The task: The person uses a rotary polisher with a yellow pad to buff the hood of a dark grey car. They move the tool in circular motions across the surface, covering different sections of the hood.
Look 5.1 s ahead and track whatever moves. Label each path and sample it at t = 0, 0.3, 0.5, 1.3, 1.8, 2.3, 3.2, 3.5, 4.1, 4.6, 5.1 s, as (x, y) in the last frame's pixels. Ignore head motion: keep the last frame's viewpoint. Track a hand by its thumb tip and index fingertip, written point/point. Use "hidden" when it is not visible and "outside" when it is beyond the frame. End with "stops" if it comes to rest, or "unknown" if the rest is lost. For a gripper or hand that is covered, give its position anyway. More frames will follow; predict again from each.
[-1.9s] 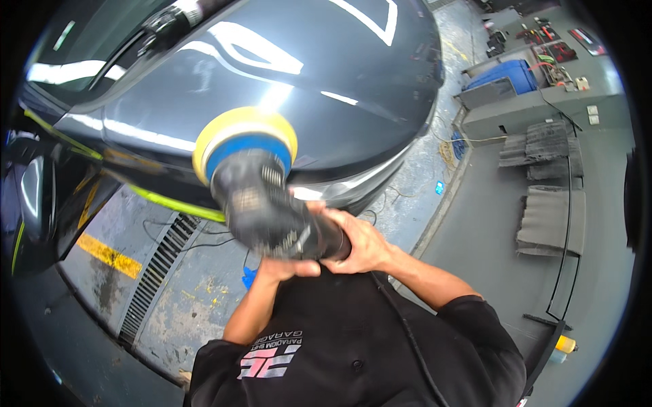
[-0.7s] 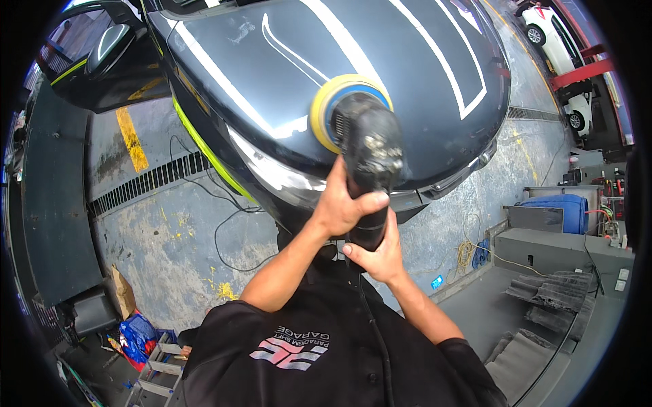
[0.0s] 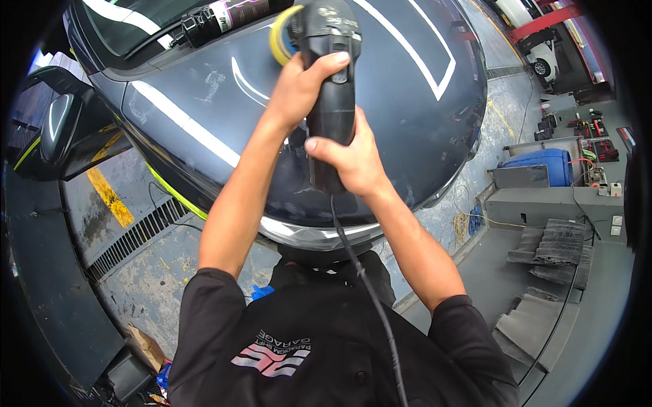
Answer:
black rotary polisher with yellow pad: (328, 76) (401, 110) (436, 150) (460, 144) (424, 60) (367, 31) (462, 186) (471, 180) (468, 167) (475, 166) (472, 148)
left hand: (343, 53)/(345, 62) (428, 117)/(420, 106) (459, 170)/(430, 147) (510, 224)/(502, 177) outside outside/(394, 392) (474, 211)/(441, 185) (483, 203)/(453, 180) (480, 185)/(455, 165) (485, 181)/(476, 159) (492, 141)/(492, 128)
right hand: (307, 143)/(327, 102) (387, 186)/(392, 156) (419, 221)/(424, 190) (459, 201)/(452, 186) (457, 90)/(432, 92) (386, 57)/(377, 58) (460, 250)/(460, 208) (470, 241)/(469, 201) (471, 221)/(469, 183) (480, 216)/(473, 181) (485, 201)/(477, 176)

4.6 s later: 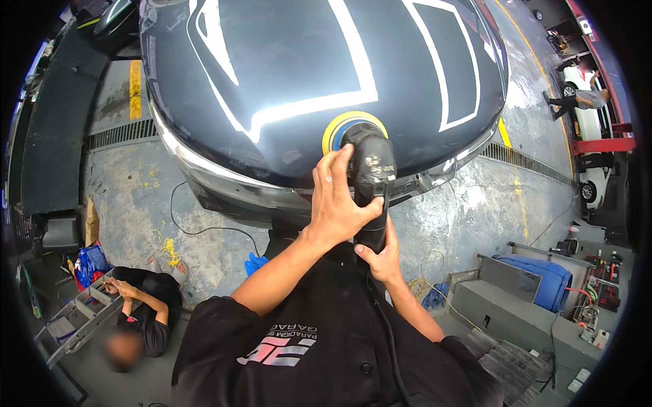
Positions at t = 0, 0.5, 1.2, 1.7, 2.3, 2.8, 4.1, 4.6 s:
black rotary polisher with yellow pad: (369, 173) (365, 143) (338, 35) outside outside (322, 22) (347, 98) (364, 131)
left hand: (373, 198)/(343, 144) (388, 135)/(391, 115) outside outside outside outside (359, 61)/(358, 45) (382, 104)/(382, 86)
right hand: (355, 246)/(379, 207) (358, 222)/(377, 195) (341, 76)/(361, 56) (322, 2)/(325, 1) (320, 4)/(321, 4) (331, 39)/(335, 33) (344, 155)/(364, 127) (361, 198)/(377, 170)

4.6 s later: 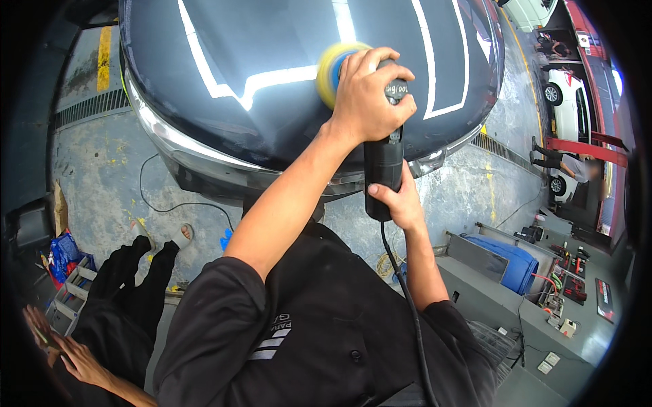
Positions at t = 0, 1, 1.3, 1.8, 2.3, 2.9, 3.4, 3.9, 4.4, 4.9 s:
black rotary polisher with yellow pad: (379, 120) (382, 157) (385, 164) (387, 173) (373, 175) (334, 176) (328, 143) (329, 122) (313, 75) (304, 25)
left hand: (405, 98)/(407, 79) (412, 163)/(418, 130) (415, 181)/(419, 151) (412, 199)/(413, 171) (395, 209)/(384, 186) (353, 206)/(333, 180) (342, 140)/(321, 106) (337, 96)/(323, 68) (336, 41)/(319, 24) outside
right hand: (369, 187)/(381, 157) (375, 229)/(384, 204) (380, 235)/(388, 211) (385, 234)/(392, 208) (380, 228)/(390, 199) (358, 230)/(366, 194) (350, 218)/(360, 180) (348, 206)/(370, 145) (334, 140)/(365, 92) (314, 63)/(349, 27)

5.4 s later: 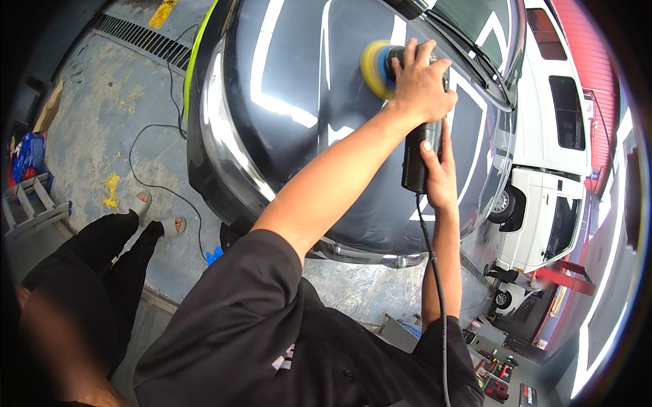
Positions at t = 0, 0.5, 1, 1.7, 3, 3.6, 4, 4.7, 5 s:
black rotary polisher with yellow pad: (415, 104) (421, 74) (427, 64) (411, 41) (390, 45) (385, 61) (384, 83) (383, 116) (382, 131)
left hand: (448, 92)/(447, 64) (454, 62)/(447, 35) (458, 51)/(451, 26) (441, 20)/outside (417, 19)/outside (409, 29)/(401, 7) (407, 48)/(402, 24) (405, 88)/(406, 64) (403, 106)/(405, 82)
right hand: (422, 141)/(440, 122) (432, 105)/(446, 90) (436, 89)/(448, 76) (419, 61)/(432, 49) (393, 68)/(414, 54) (388, 93)/(410, 73) (385, 117)/(408, 92) (383, 160)/(409, 125) (380, 178)/(408, 140)

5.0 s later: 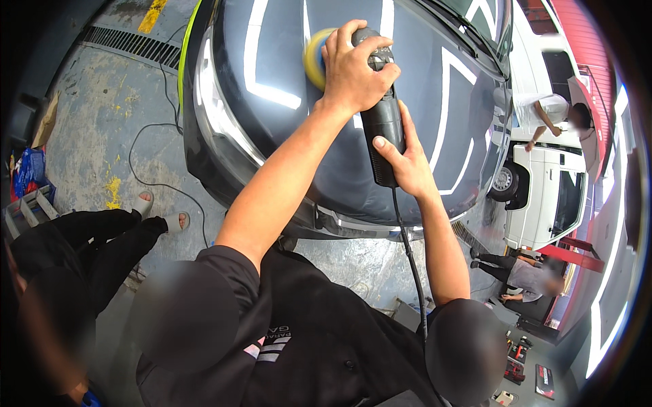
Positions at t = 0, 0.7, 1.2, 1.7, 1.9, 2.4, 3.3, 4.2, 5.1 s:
black rotary polisher with yellow pad: (372, 94) (369, 122) (370, 144) (369, 167) (370, 174) (366, 191) (377, 176) (388, 152) (377, 143)
left hand: (390, 68)/(389, 45) (391, 101)/(391, 78) (390, 132)/(391, 106) (390, 163)/(392, 139) (390, 174)/(391, 150) (386, 201)/(388, 178) (396, 167)/(397, 144) (410, 140)/(410, 113) (399, 129)/(398, 104)
right hand: (374, 139)/(400, 103) (372, 174)/(401, 135) (367, 204)/(400, 160) (367, 228)/(398, 184) (366, 235)/(397, 192) (364, 253)/(395, 211) (375, 233)/(409, 189) (387, 208)/(421, 167) (377, 201)/(413, 157)

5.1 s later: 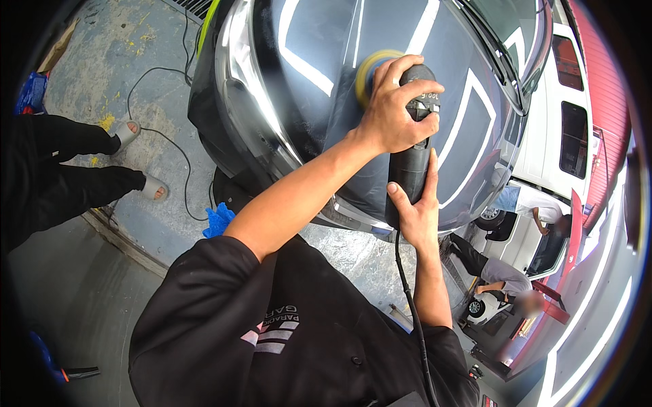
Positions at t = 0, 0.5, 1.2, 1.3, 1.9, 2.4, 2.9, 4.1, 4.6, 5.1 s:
black rotary polisher with yellow pad: (405, 125) (416, 138) (395, 143) (390, 150) (369, 189) (355, 195) (328, 191) (299, 153) (290, 132) (279, 101)
left hand: (431, 117)/(437, 92) (442, 132)/(450, 109) (422, 140)/(430, 117) (417, 156)/(426, 133) (390, 202)/(368, 152) (369, 213)/(345, 179) (329, 215)/(305, 171) (260, 151)/(268, 112) (241, 122)/(257, 88) (227, 80)/(252, 56)
right hand: (390, 185)/(434, 151) (398, 194)/(439, 165) (380, 206)/(422, 170) (377, 218)/(418, 181) (361, 253)/(399, 215) (356, 265)/(385, 231) (345, 261)/(365, 233) (323, 243)/(339, 197) (311, 232)/(326, 180) (298, 211)/(315, 149)

